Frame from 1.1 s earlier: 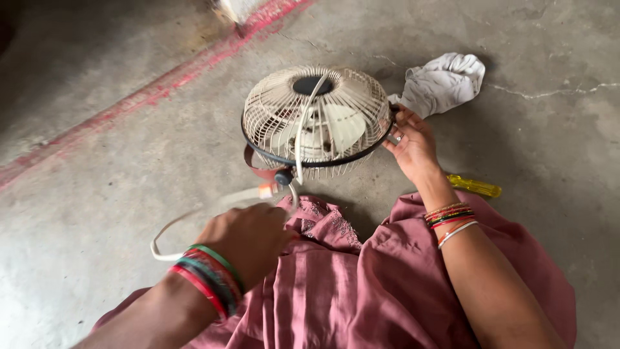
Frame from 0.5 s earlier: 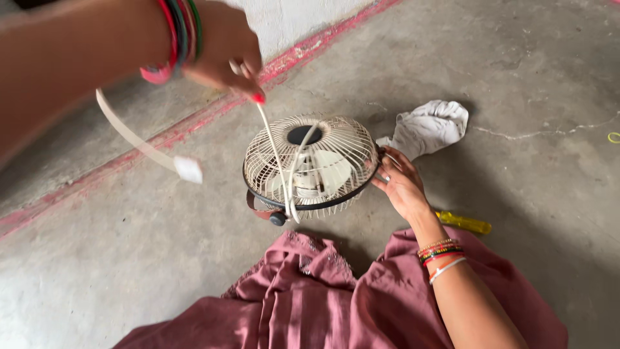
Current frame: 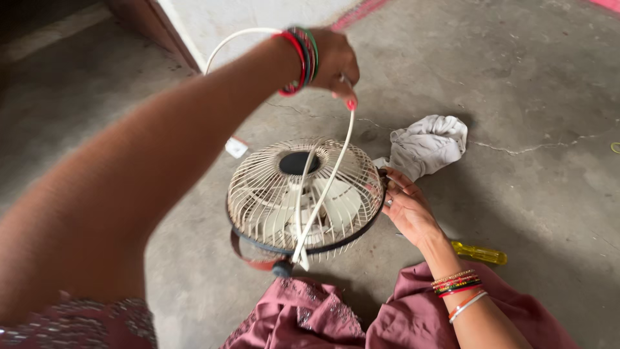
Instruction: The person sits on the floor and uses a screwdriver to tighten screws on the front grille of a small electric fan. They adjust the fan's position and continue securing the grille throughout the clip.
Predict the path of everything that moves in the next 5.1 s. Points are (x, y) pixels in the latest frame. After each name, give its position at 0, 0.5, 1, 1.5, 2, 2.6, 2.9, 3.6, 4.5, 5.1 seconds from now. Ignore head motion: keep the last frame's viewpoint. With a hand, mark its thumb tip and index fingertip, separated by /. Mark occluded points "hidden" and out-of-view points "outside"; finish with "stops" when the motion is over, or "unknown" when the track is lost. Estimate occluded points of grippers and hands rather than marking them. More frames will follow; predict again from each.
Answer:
small electric fan: (305, 199) (301, 221) (329, 232) (326, 232) (322, 234) (313, 223) (314, 216) (311, 215) stops
white power cord with plug: (349, 131) (350, 167) (378, 177) (399, 188) (384, 199) (363, 194) (368, 191) (370, 192) (364, 201) (364, 201)
left hand: (354, 105)/(336, 91) (334, 137)/(335, 142) (334, 145)/(345, 153) (303, 159)/(314, 165) (261, 199)/(268, 197) (228, 228)/(237, 224) (242, 238)/(249, 238) (252, 246)/(252, 240) (243, 263)/(240, 249) (237, 267)/(229, 243)
right hand: (389, 189)/(384, 173) (393, 185)/(380, 170) (411, 182)/(397, 173) (408, 181)/(392, 173) (397, 183)/(383, 172) (388, 178)/(375, 167) (387, 177)/(373, 165) (391, 183)/(380, 170) (390, 187)/(383, 170) (391, 188)/(383, 172)

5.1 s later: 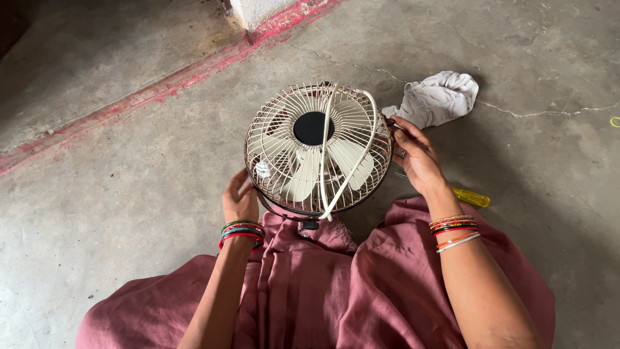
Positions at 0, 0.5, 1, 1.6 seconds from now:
left hand: (252, 189)/(247, 169) (262, 168)/(248, 149) (305, 154)/(301, 124) (402, 163)/(405, 115)

